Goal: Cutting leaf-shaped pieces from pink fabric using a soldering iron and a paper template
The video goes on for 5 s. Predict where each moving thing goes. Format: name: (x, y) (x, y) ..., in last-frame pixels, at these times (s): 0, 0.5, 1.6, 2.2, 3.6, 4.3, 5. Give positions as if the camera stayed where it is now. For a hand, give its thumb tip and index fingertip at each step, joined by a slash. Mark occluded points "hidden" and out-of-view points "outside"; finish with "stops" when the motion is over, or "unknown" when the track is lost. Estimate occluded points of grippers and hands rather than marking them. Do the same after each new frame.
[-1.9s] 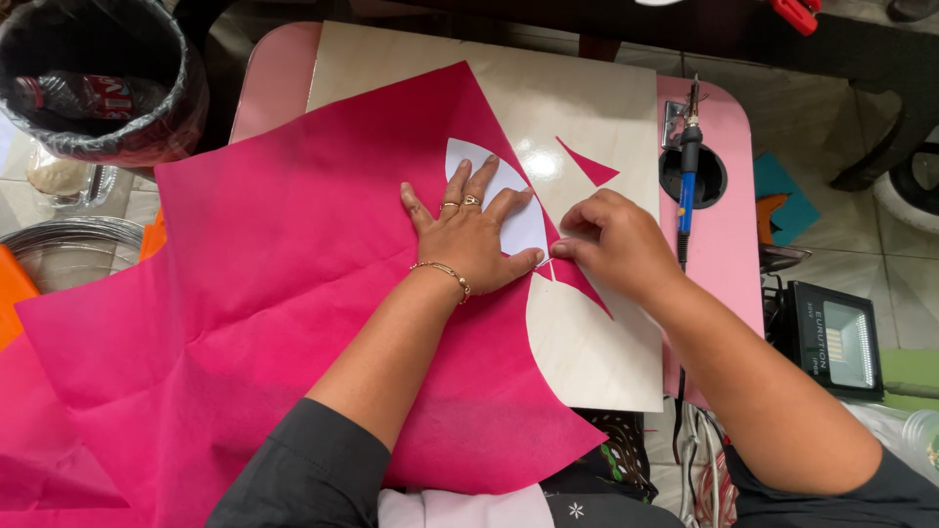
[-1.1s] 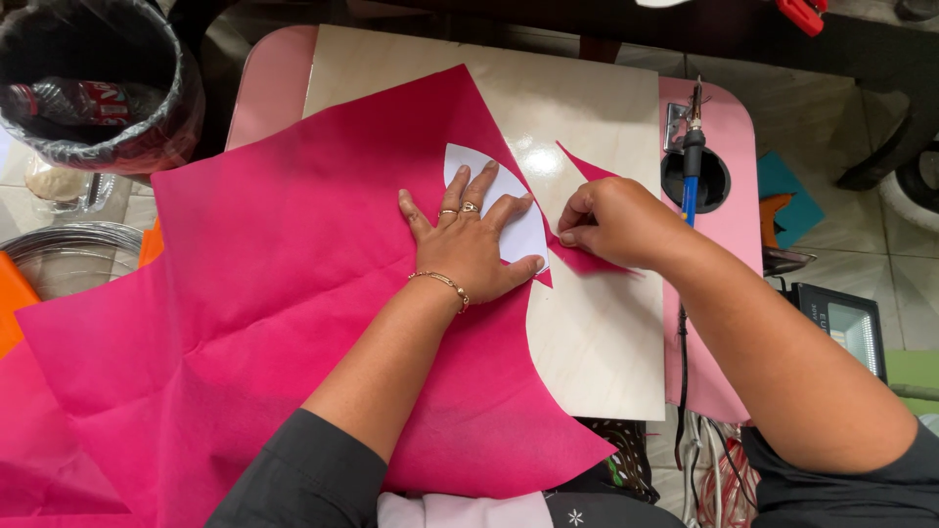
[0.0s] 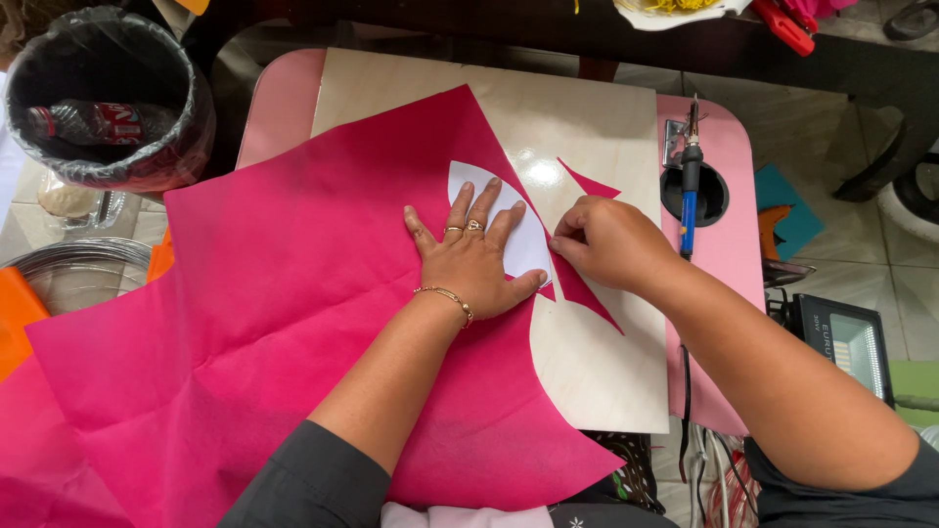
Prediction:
blue and black soldering iron: (690, 188) (690, 188) (690, 188) (690, 188) (786, 224) (625, 197) (602, 281)
large pink fabric sheet: (320, 304) (320, 304) (320, 304) (320, 304) (320, 304) (335, 286) (323, 335)
white paper leaf template: (505, 220) (505, 220) (505, 220) (505, 220) (505, 220) (506, 222) (497, 300)
long pink fabric scrap: (575, 285) (577, 288) (624, 273) (588, 224) stops
left hand: (537, 272)/(519, 208) (529, 247)/(521, 211) (529, 247)/(523, 210) (529, 247)/(522, 210) (517, 235)/(495, 193) (516, 236)/(492, 182) (501, 313)/(488, 251)
right hand: (557, 244)/(560, 240) (561, 239)/(559, 239) (571, 211)/(569, 202) (544, 195)/(548, 189) (774, 224)/(798, 230) (615, 203)/(619, 194) (609, 295)/(611, 287)

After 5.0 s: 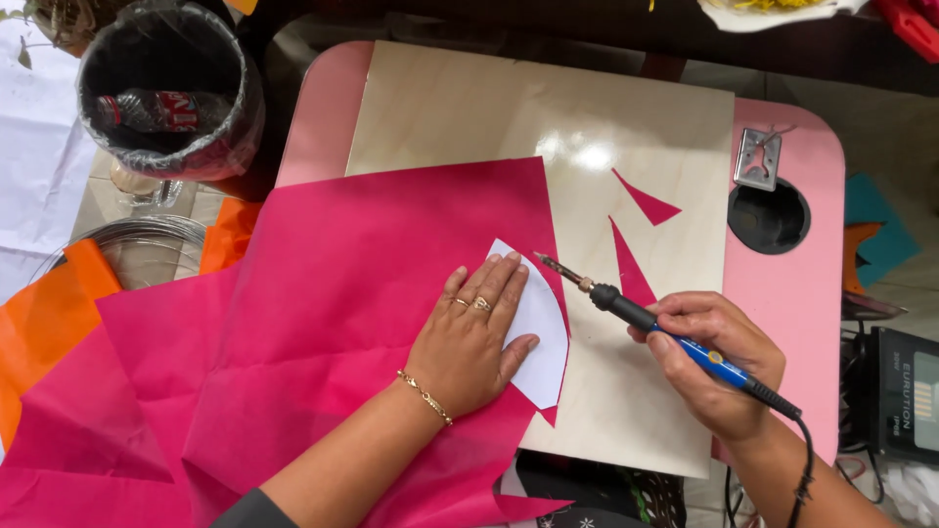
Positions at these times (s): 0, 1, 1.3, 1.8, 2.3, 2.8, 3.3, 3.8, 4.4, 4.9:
blue and black soldering iron: (648, 323) (640, 311) (636, 302) (623, 288) (619, 286) (630, 298) (634, 299) (641, 310) (645, 315) (635, 307)
right hand: (654, 338)/(657, 330) (633, 322)/(640, 309) (631, 313)/(633, 300) (617, 300)/(622, 289) (613, 299)/(615, 289) (625, 311)/(628, 301) (629, 310)/(631, 303) (639, 324)/(640, 314) (647, 334)/(648, 321) (637, 324)/(639, 314)

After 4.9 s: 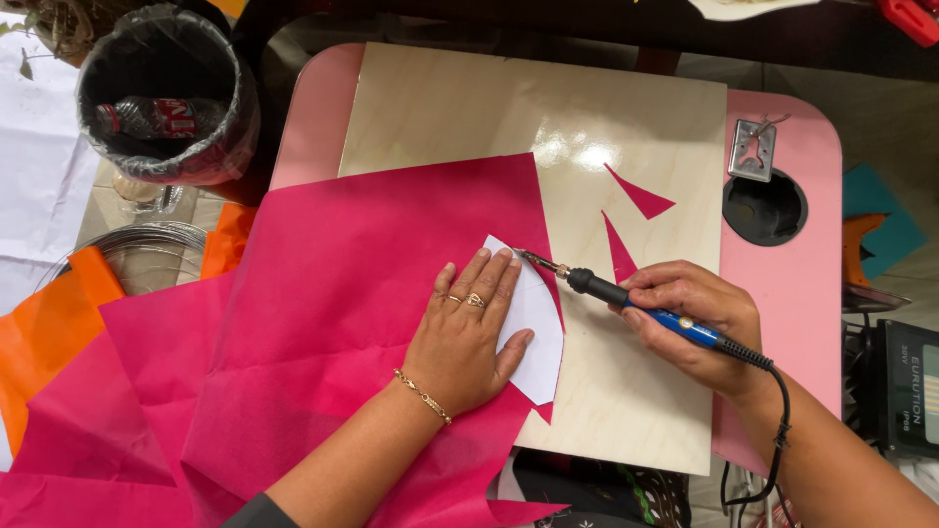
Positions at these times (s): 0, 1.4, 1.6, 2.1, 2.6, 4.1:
blue and black soldering iron: (625, 299) (635, 310) (635, 317) (640, 333) (641, 357) (638, 384)
left hand: (528, 332)/(517, 265) (528, 332)/(517, 267) (529, 334)/(520, 268) (530, 335)/(530, 277) (528, 336)/(531, 281) (527, 338)/(536, 295)
right hand: (627, 316)/(629, 306) (637, 330)/(637, 317) (639, 336)/(640, 323) (641, 351)/(642, 335) (640, 371)/(642, 360) (633, 396)/(636, 386)

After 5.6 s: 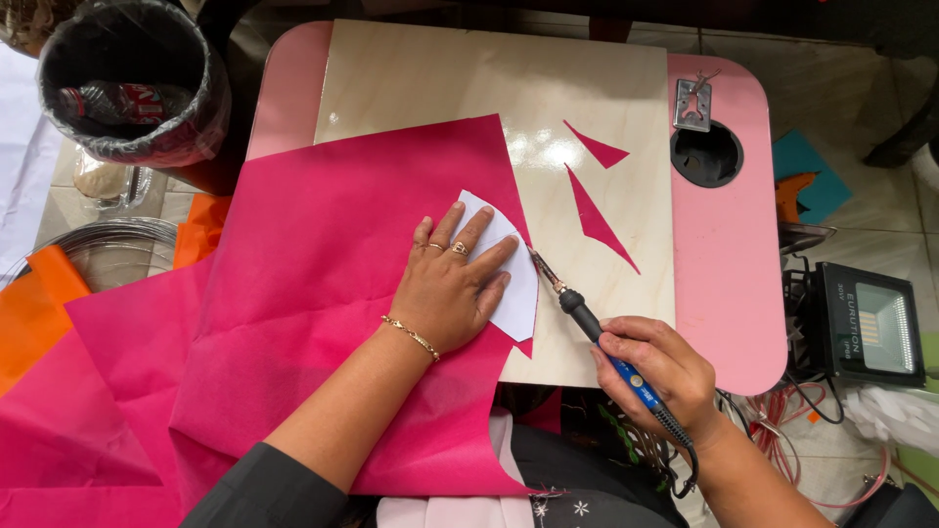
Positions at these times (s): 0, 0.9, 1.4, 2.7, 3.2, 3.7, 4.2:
blue and black soldering iron: (597, 333) (593, 329) (592, 345) (597, 374) (609, 378) (586, 340) (596, 370)
left hand: (506, 279)/(514, 244) (505, 278)/(516, 247) (521, 301)/(515, 246) stops
right hand: (594, 351)/(603, 341) (589, 346)/(599, 335) (588, 363)/(599, 355) (591, 393)/(601, 385) (605, 398)/(619, 391) (581, 356)/(592, 350) (591, 393)/(605, 385)

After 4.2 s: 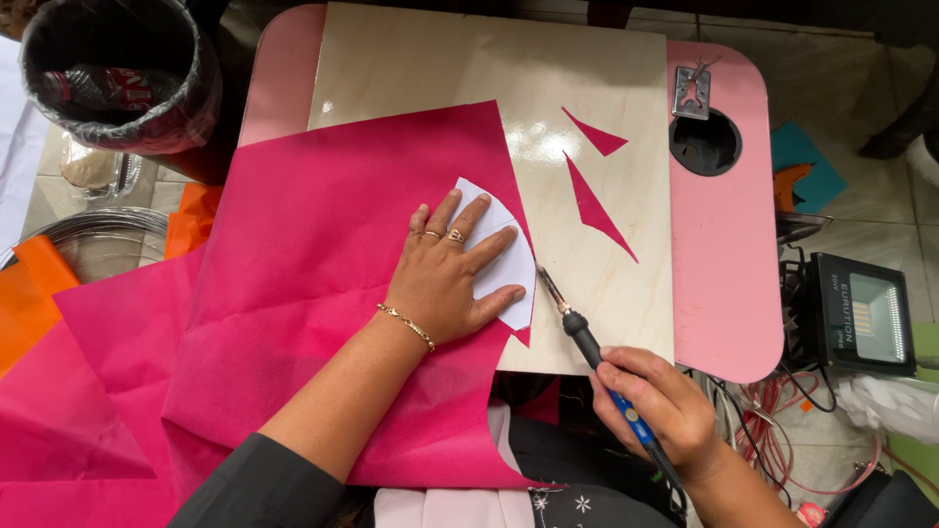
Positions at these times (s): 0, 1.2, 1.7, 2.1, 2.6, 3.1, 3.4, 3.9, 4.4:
blue and black soldering iron: (596, 358) (703, 133) (697, 125) stops
right hand: (591, 380)/(604, 372) (720, 157)/(695, 150) (525, 216)/(547, 198) (527, 202)/(531, 195) (489, 193)/(515, 172) (488, 175)/(508, 170) (471, 180)/(505, 172) (472, 172)/(503, 168) (617, 121)/(603, 123)

